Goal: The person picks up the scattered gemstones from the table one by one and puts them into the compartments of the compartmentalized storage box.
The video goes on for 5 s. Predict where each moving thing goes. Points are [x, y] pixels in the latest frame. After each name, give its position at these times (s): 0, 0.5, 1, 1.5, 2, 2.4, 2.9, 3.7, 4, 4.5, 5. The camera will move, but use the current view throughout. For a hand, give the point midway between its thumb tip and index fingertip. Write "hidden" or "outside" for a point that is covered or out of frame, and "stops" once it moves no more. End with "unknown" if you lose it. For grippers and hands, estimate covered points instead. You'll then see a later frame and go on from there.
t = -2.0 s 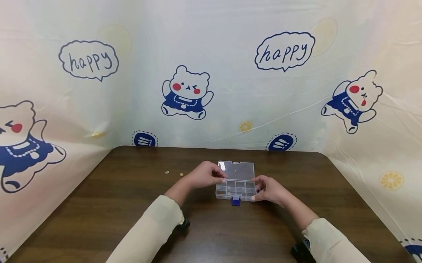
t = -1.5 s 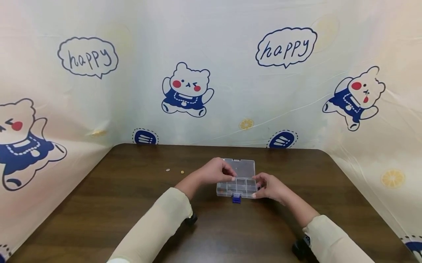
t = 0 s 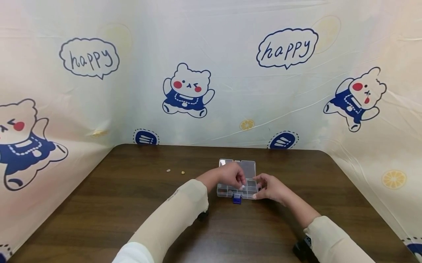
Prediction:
left hand: [236, 188] [237, 186] [231, 185] [224, 186] [216, 182] [210, 179] [202, 177] [181, 174] [177, 174] [170, 172] [165, 172]

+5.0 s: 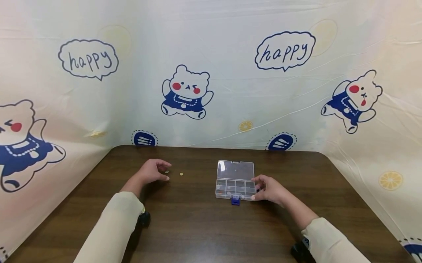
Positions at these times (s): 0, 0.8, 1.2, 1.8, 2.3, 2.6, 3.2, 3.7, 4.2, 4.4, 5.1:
small pale pink gemstone: [167, 172] [168, 173] [169, 175] [171, 176] [177, 177] [182, 178] [192, 179] [201, 180] [211, 180] [215, 179] [230, 178]
left hand: [163, 173] [162, 174] [163, 175] [165, 176] [171, 178] [176, 178] [187, 180] [197, 181] [207, 180] [211, 180] [225, 179]

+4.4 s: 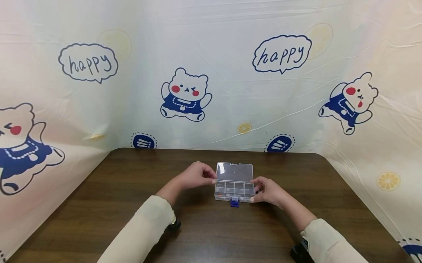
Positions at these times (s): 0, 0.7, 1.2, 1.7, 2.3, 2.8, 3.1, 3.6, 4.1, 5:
small pale pink gemstone: [214, 180] [229, 179] [238, 181] [243, 183] [246, 185] [249, 190] stops
left hand: [209, 182] [224, 181] [233, 182] [238, 185] [241, 186] [241, 184] [238, 184] [230, 180] [217, 177] [189, 173]

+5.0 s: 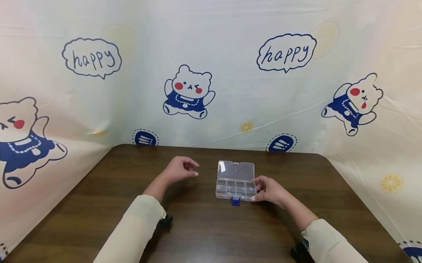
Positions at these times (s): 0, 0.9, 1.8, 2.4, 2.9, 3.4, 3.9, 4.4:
small yellow gemstone: [182, 173] [182, 173] [183, 174] [183, 174] [184, 175] [186, 175] [196, 173] [206, 173]
left hand: [191, 171] [175, 172] [175, 176] [177, 176] [178, 177] [181, 175] [191, 173] [201, 174]

